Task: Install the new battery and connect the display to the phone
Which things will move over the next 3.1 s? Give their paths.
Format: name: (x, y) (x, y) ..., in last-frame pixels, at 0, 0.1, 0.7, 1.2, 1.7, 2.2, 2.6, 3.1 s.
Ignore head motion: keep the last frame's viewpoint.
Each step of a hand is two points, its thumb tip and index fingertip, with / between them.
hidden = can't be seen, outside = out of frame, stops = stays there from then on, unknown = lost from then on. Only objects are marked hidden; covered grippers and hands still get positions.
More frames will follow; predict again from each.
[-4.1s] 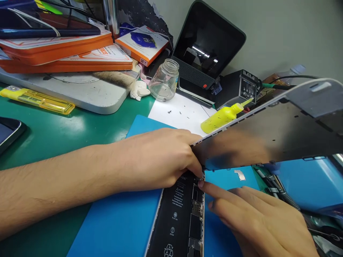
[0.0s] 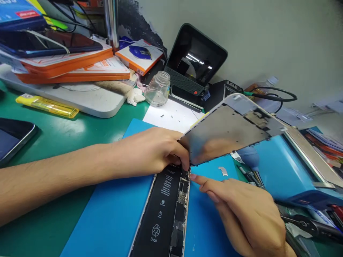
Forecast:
white phone display with metal back: (229, 130) (225, 129) (218, 131) (213, 132) (212, 128) (202, 129) (199, 129) (200, 131)
silver precision screwdriver: hidden hidden hidden hidden hidden (280, 239) (280, 239) (330, 249)
left hand: (175, 156)/(186, 172) (174, 154)/(181, 171) (177, 155)/(182, 170) (173, 154)/(175, 171) (172, 155)/(175, 171) (174, 155)/(175, 172) (181, 159)/(189, 175) (181, 158)/(192, 172)
right hand: (212, 190)/(195, 182) (214, 191)/(198, 184) (211, 194)/(195, 188) (207, 194)/(192, 187) (208, 200)/(193, 193) outside/(335, 156) (262, 217)/(247, 204) (289, 230)/(277, 221)

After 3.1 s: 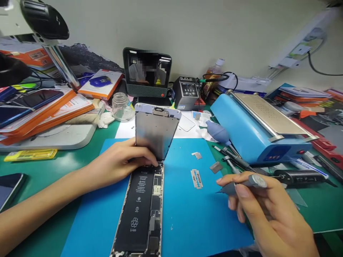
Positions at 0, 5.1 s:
white phone display with metal back: (155, 131) (172, 135)
left hand: (147, 157)/(156, 166) (155, 166)/(156, 161)

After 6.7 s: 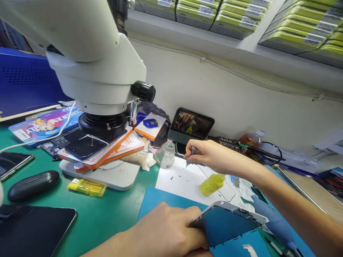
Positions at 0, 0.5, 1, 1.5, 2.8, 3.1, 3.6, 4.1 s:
white phone display with metal back: (228, 223) (223, 217) (210, 206) (214, 204) (219, 201) (221, 202) (223, 202) (224, 203)
silver precision screwdriver: (191, 155) (194, 147) outside outside outside stops
left hand: outside/(199, 249) outside/(203, 253) (199, 249)/(203, 255) (199, 252)/(203, 256) (197, 246)/(201, 253) (198, 248)/(200, 253) (198, 246)/(200, 254) (200, 249)/(201, 255)
right hand: (181, 158)/(184, 156) (187, 146)/(190, 141) outside/(252, 235) outside/(253, 248) (238, 256)/(256, 251) (236, 253)/(253, 246) (238, 256)/(254, 251) (234, 252)/(253, 249)

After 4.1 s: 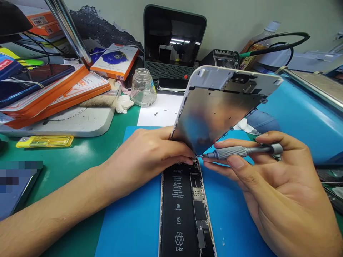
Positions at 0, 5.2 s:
white phone display with metal back: (221, 106) (229, 97)

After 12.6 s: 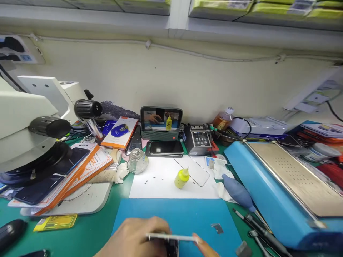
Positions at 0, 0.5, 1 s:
white phone display with metal back: (171, 238) (155, 251) outside
left hand: outside/(165, 254) outside (168, 174)/(167, 164)

